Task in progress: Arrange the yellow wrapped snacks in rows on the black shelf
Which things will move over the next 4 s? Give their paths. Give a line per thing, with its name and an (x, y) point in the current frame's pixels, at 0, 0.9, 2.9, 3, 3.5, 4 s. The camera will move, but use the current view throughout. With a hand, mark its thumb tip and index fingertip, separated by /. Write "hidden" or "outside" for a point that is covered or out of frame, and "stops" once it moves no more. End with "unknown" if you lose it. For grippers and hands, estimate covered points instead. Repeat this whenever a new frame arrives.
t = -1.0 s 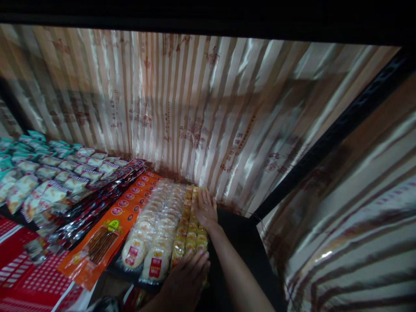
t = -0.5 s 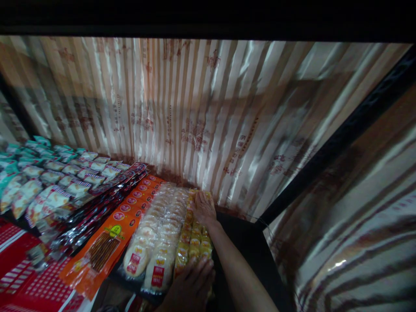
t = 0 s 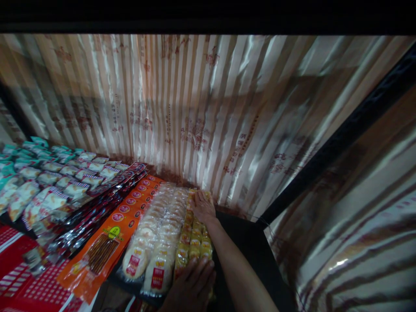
right hand: (192, 198)/(196, 192) (224, 240)/(224, 229) unknown

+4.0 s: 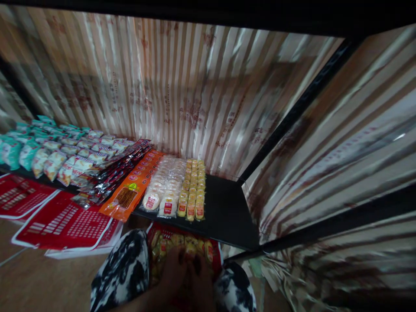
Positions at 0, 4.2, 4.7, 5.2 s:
yellow wrapped snack: (190, 249) (208, 172) stops
left hand: (183, 260)/(186, 249) (168, 258)/(170, 253) (163, 247)/(165, 250) (161, 245)/(163, 249)
right hand: (190, 259)/(192, 253) (175, 263)/(171, 256) (168, 250)/(164, 246) unknown

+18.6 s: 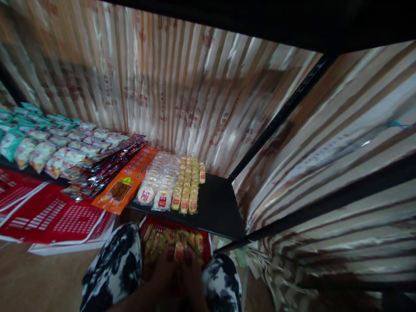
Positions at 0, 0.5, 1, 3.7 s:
yellow wrapped snack: hidden (191, 242) (214, 217) (203, 179)

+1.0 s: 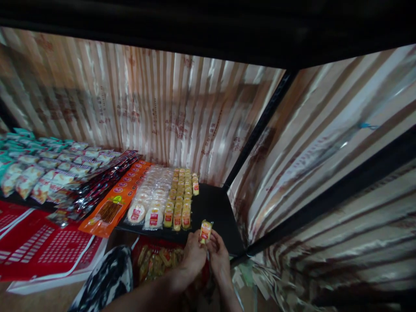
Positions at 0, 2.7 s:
yellow wrapped snack: (205, 232) (195, 192)
left hand: (202, 245)/(205, 234) (211, 251)/(213, 239)

